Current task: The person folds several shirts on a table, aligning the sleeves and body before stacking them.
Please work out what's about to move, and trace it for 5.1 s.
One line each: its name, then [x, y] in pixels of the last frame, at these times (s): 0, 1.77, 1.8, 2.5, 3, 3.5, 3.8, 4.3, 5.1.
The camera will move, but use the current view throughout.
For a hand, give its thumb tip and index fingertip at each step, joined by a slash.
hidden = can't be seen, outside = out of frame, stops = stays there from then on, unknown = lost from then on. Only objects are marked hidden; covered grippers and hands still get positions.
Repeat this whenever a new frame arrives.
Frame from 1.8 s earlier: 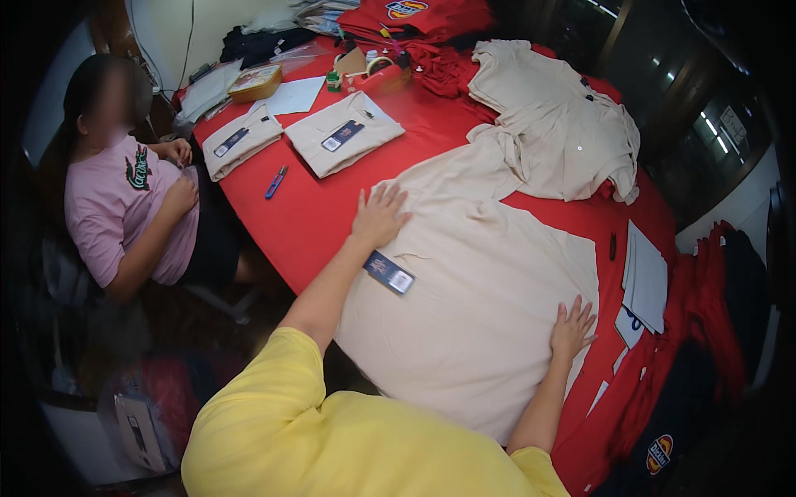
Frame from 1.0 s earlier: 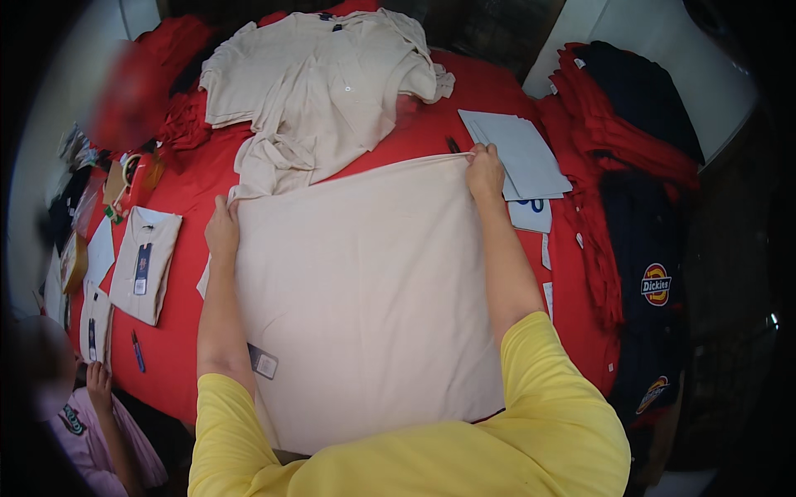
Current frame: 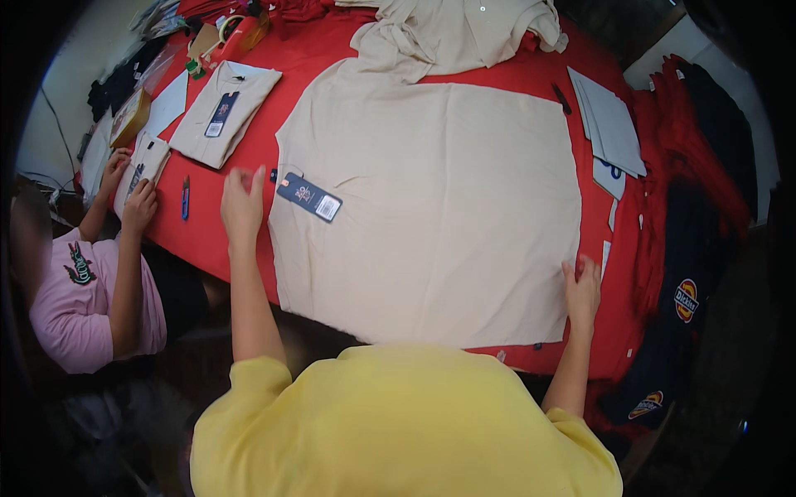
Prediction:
beige long-sleeved shirt with hang tag: [425, 214] [431, 217] [427, 215] [420, 201] [409, 264] [375, 200] [380, 209] stops
pale grey paper insert sheet: [611, 122] [611, 122] [611, 122] [608, 115] [337, 136] [319, 193] [327, 189] [326, 192] [323, 197]
left hand: [262, 172]/[247, 181] [307, 215]/[299, 188] [304, 216]/[294, 188] [217, 204]/[216, 177] [256, 209]/[247, 201] [251, 236]/[241, 223] [321, 204]/[303, 179] stops
right hand: [563, 265]/[579, 258] [545, 250]/[556, 238] [553, 239]/[561, 230] [609, 127]/[608, 128] [455, 117]/[451, 112] [375, 146]/[374, 143] [373, 139]/[373, 136] [374, 144]/[373, 136] [370, 145]/[361, 135]

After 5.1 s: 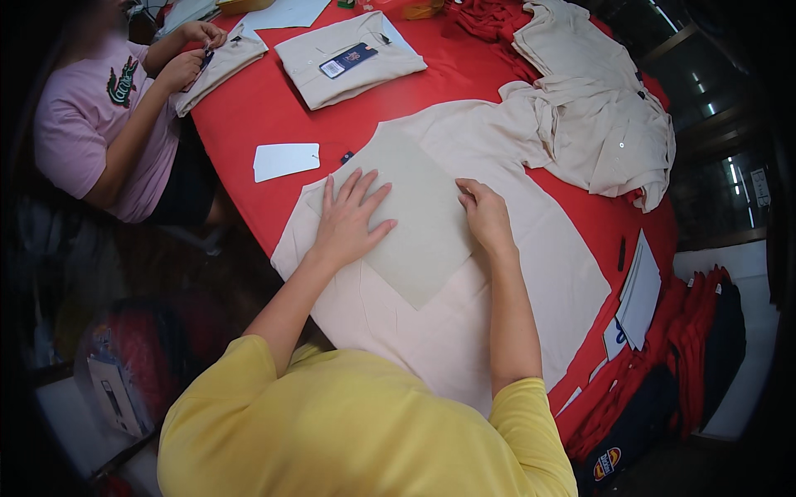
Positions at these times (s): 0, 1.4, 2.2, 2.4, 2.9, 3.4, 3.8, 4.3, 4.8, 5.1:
beige long-sleeved shirt with hang tag: [454, 273] [473, 263] [465, 289] [482, 265] [475, 333] [473, 334] [467, 331] [470, 329] [437, 307] [436, 330]
pale grey paper insert sheet: [398, 214] [414, 211] [425, 250] [427, 259] [433, 282] stops
left hand: [390, 223]/[387, 187] [393, 224]/[391, 183] [373, 219]/[383, 172] [364, 219]/[385, 188] [365, 211]/[385, 192] [359, 226]/[383, 191] [355, 226]/[378, 193] [355, 226]/[375, 195] [361, 231]/[376, 200] [366, 231]/[374, 200]
right hand: [464, 196]/[462, 182] [514, 160]/[526, 151] [363, 240]/[368, 215] [419, 277]/[405, 258] [561, 384]/[566, 379] [557, 340]/[572, 334] [577, 346]/[581, 347] [547, 345]/[566, 343] [431, 343]/[440, 321] [362, 372]/[356, 353]

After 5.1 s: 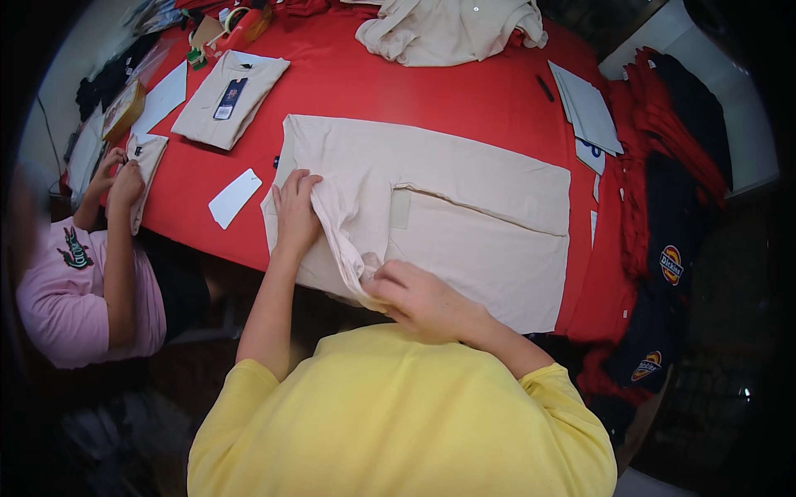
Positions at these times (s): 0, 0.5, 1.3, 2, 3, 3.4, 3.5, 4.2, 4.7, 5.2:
beige long-sleeved shirt with hang tag: [417, 221] [415, 217] [410, 220] [414, 221] [412, 181] [431, 189] [435, 190] [439, 187] [430, 194] [410, 185]
left hand: [327, 206]/[316, 179] [340, 203]/[311, 166] [343, 203]/[327, 173] [341, 200]/[324, 171] [307, 174]/[295, 161] [309, 162]/[304, 148] [305, 160]/[302, 149] [294, 153]/[285, 155] [293, 155]/[283, 146] [290, 169]/[287, 149]
right hand: [391, 300]/[372, 284] [456, 214]/[459, 196] [350, 165]/[354, 162] [394, 346]/[406, 343] [428, 209]/[419, 197] [540, 271]/[543, 268] [569, 233]/[569, 229] [540, 187]/[549, 178] [582, 179]/[584, 168] [420, 87]/[411, 79]

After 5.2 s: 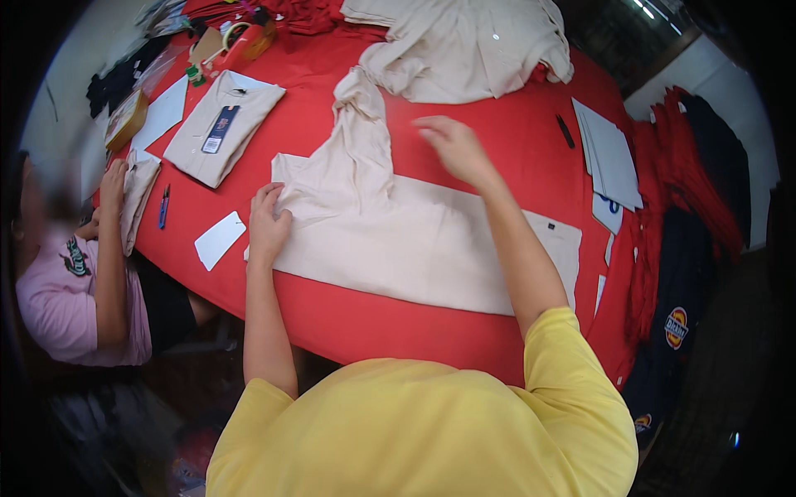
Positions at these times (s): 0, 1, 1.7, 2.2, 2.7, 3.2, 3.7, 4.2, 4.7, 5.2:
beige long-sleeved shirt with hang tag: [410, 239] [444, 243] [438, 244] [452, 248] [451, 247] [450, 247] [429, 240] [425, 229] stops
left hand: [283, 210]/[283, 187] [278, 214]/[289, 212] [379, 221]/[379, 193] [408, 238]/[401, 201] [410, 237]/[402, 201] [424, 232]/[426, 197] [538, 314]/[547, 270] [544, 312]/[553, 267] [543, 306]/[552, 261] [533, 315]/[550, 269]
right hand: [430, 132]/[421, 121] [466, 273]/[458, 251] [561, 271]/[577, 272] [594, 259]/[598, 243] [610, 260]/[613, 239] [609, 260]/[613, 236] [609, 257]/[612, 228] stops

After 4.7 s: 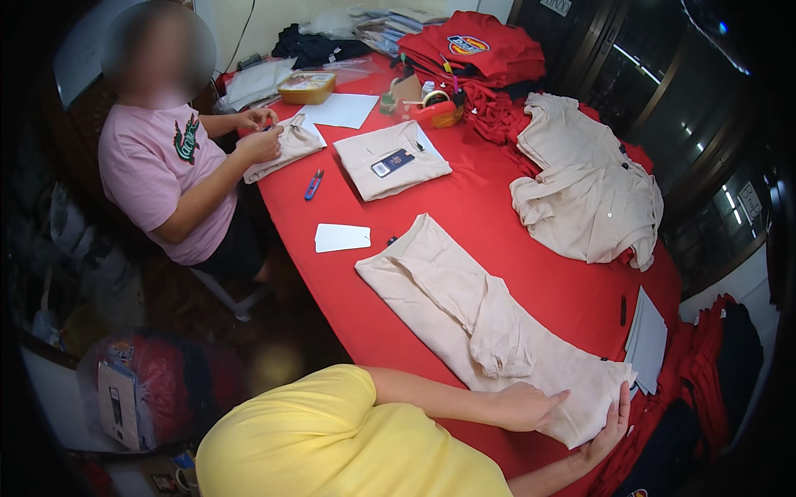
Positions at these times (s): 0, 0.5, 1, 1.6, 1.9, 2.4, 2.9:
beige long-sleeved shirt with hang tag: [491, 329] [489, 330] [489, 341] [470, 324] [471, 323] [443, 289] [440, 296]
left hand: [547, 421]/[568, 391] [535, 426]/[564, 396] [487, 366]/[502, 356] [483, 352]/[500, 339] [521, 389]/[525, 369] [441, 248]/[441, 239] [406, 257]/[390, 254]
right hand: [612, 404]/[624, 383] [609, 406]/[620, 384] [588, 408]/[596, 391] [534, 380]/[544, 380] [529, 380]/[525, 385] [529, 365]/[514, 354] [485, 334]/[494, 318]

